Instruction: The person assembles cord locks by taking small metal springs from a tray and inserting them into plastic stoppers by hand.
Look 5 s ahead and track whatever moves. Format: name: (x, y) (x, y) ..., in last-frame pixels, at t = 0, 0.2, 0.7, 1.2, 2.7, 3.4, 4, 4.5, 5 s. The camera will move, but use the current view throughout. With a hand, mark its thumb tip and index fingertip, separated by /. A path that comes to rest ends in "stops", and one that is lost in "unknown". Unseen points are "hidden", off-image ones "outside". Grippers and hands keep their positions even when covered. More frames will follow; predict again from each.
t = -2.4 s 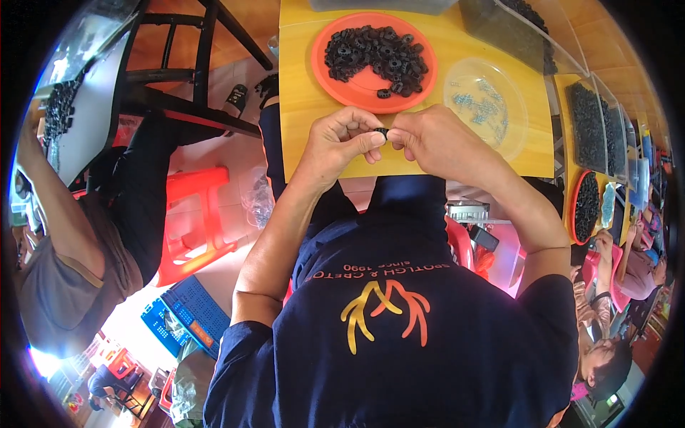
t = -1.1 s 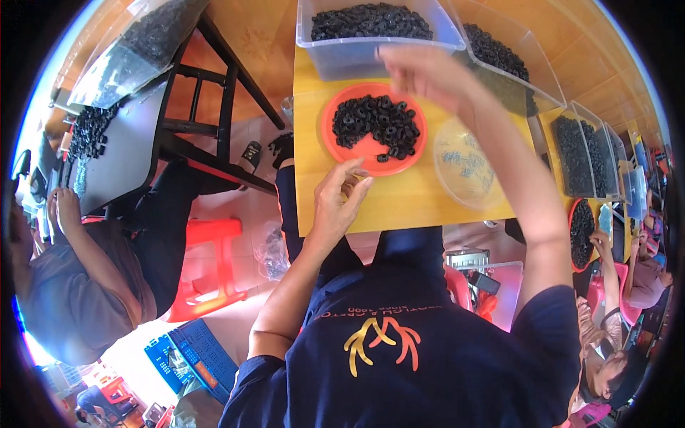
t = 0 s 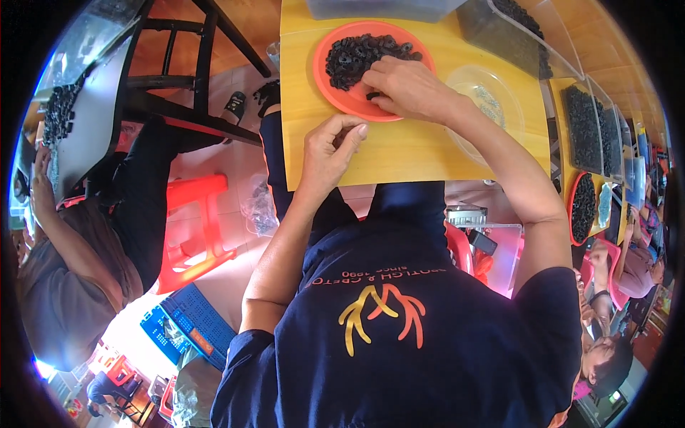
black plastic stopper body: (372, 96) (369, 100) (371, 117) (372, 133) (384, 144) (350, 127) (350, 126) (348, 125) (353, 122)
small metal spring: hidden hidden hidden hidden (388, 145) (353, 127) (354, 126) (350, 123) (354, 120)
left hand: (362, 128)/(362, 127) (356, 122)/(354, 112) (381, 136)/(379, 121) (365, 140)/(364, 128) (383, 152)/(381, 139) (349, 135)/(347, 125) (349, 135)/(347, 124) (347, 132)/(344, 122) (350, 128)/(349, 118)
right hand: (382, 98)/(375, 88) (381, 105)/(377, 96) (401, 135)/(396, 123) (491, 131)/(491, 125) (395, 142)/(396, 140) (379, 99)/(364, 88) (362, 95)/(361, 90) (373, 94)/(365, 85) (372, 103)/(364, 101)

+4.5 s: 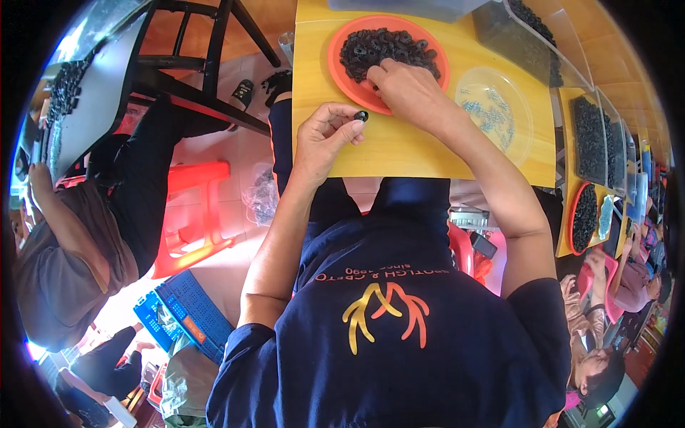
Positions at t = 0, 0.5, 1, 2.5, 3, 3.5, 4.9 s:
black plastic stopper body: (362, 116) (367, 113) (375, 114) (396, 136) (389, 117) (391, 124) (395, 115)
black plastic plunger insert: hidden (382, 98) (381, 111) (402, 136) (394, 117) (398, 124) hidden
left hand: (360, 124)/(357, 113) (363, 119)/(362, 109) (374, 120)/(373, 109) (397, 142)/(398, 135) (391, 125)/(389, 117) (388, 127)/(388, 120) (396, 122)/(392, 111)
right hand: (387, 89)/(380, 79) (388, 96)/(379, 94) (386, 108)/(381, 106) (407, 129)/(389, 137) (397, 121)/(396, 118) (403, 121)/(409, 126) (407, 111)/(396, 105)

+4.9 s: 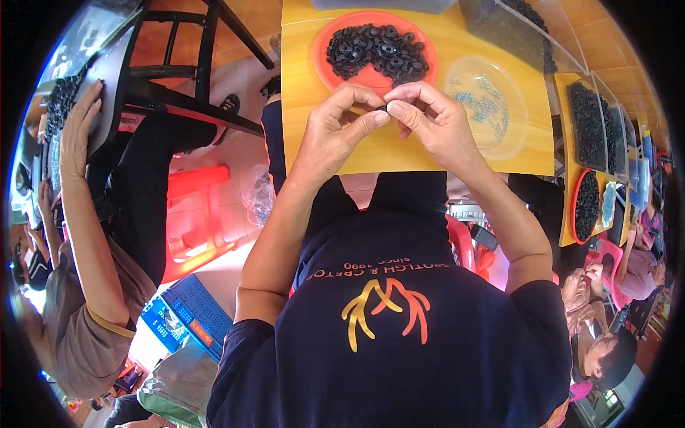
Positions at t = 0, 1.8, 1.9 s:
black plastic stopper body: (382, 109) (388, 125) (389, 125)
left hand: (384, 117)/(379, 105) (390, 138)/(395, 113) (392, 141)/(397, 108)
right hand: (393, 105)/(383, 100) (404, 119)/(379, 120) (406, 118)/(378, 119)

